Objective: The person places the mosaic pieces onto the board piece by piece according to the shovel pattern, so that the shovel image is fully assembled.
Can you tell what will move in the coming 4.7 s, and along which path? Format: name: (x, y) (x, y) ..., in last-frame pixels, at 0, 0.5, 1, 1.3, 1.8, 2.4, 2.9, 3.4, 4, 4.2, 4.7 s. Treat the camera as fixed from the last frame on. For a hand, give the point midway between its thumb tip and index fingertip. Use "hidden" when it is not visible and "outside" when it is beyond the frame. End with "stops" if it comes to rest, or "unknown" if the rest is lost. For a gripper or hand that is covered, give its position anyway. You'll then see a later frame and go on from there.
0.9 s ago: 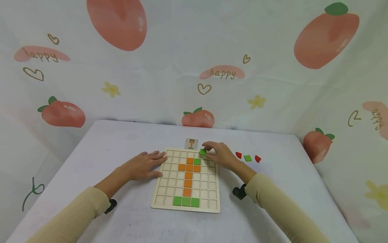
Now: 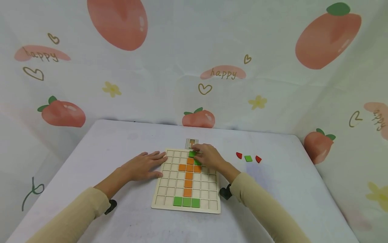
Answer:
green square mosaic tile: (249, 159) (249, 159) (249, 159) (249, 159) (249, 159) (249, 158) (248, 158) (239, 150) (207, 151) (201, 152) (190, 156)
right hand: (190, 154) (190, 154) (191, 155) (200, 156) (235, 157) (250, 158) (248, 157) (240, 151) (207, 151) (200, 152) (188, 156)

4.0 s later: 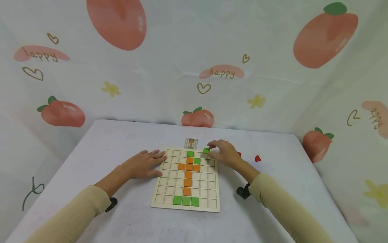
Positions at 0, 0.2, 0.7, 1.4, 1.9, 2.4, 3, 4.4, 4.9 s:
green square mosaic tile: (206, 151) (200, 151) (189, 155) (183, 160) stops
right hand: (206, 150) (199, 151) (188, 155) (181, 160) (181, 160) (181, 159) (199, 154) (259, 157) (259, 158)

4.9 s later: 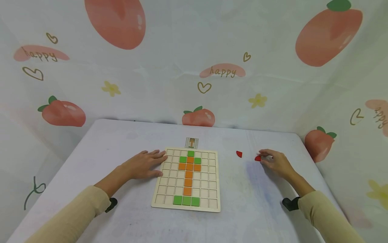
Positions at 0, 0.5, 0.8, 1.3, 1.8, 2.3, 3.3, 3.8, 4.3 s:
red quarter-circle mosaic tile: (258, 158) (257, 158) (251, 157) (236, 155) (216, 151) (199, 150) (186, 152) stops
right hand: (260, 158) (259, 158) (252, 157) (237, 155) (216, 150) (198, 149) (184, 151) stops

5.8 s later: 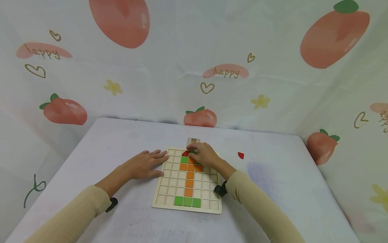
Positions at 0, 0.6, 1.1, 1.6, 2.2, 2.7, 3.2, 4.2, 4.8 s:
right hand: (185, 153) (190, 152) (222, 151) (242, 155) (243, 155) (242, 155) (240, 156) stops

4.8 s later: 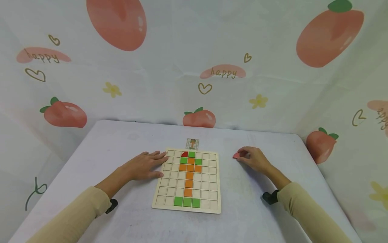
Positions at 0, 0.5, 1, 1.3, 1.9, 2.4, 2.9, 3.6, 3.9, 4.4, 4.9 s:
red quarter-circle mosaic tile: (236, 156) (231, 156) (222, 155) (214, 154) (204, 155) (202, 154) (203, 155) (200, 155) stops
right hand: (237, 157) (231, 157) (221, 157) (213, 157) (202, 157) (201, 157) (203, 156) (199, 155) stops

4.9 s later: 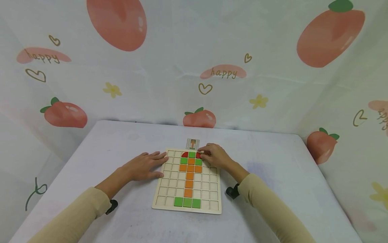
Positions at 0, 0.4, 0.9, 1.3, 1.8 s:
right hand: (197, 155) (196, 156) (198, 156) (207, 153) unknown

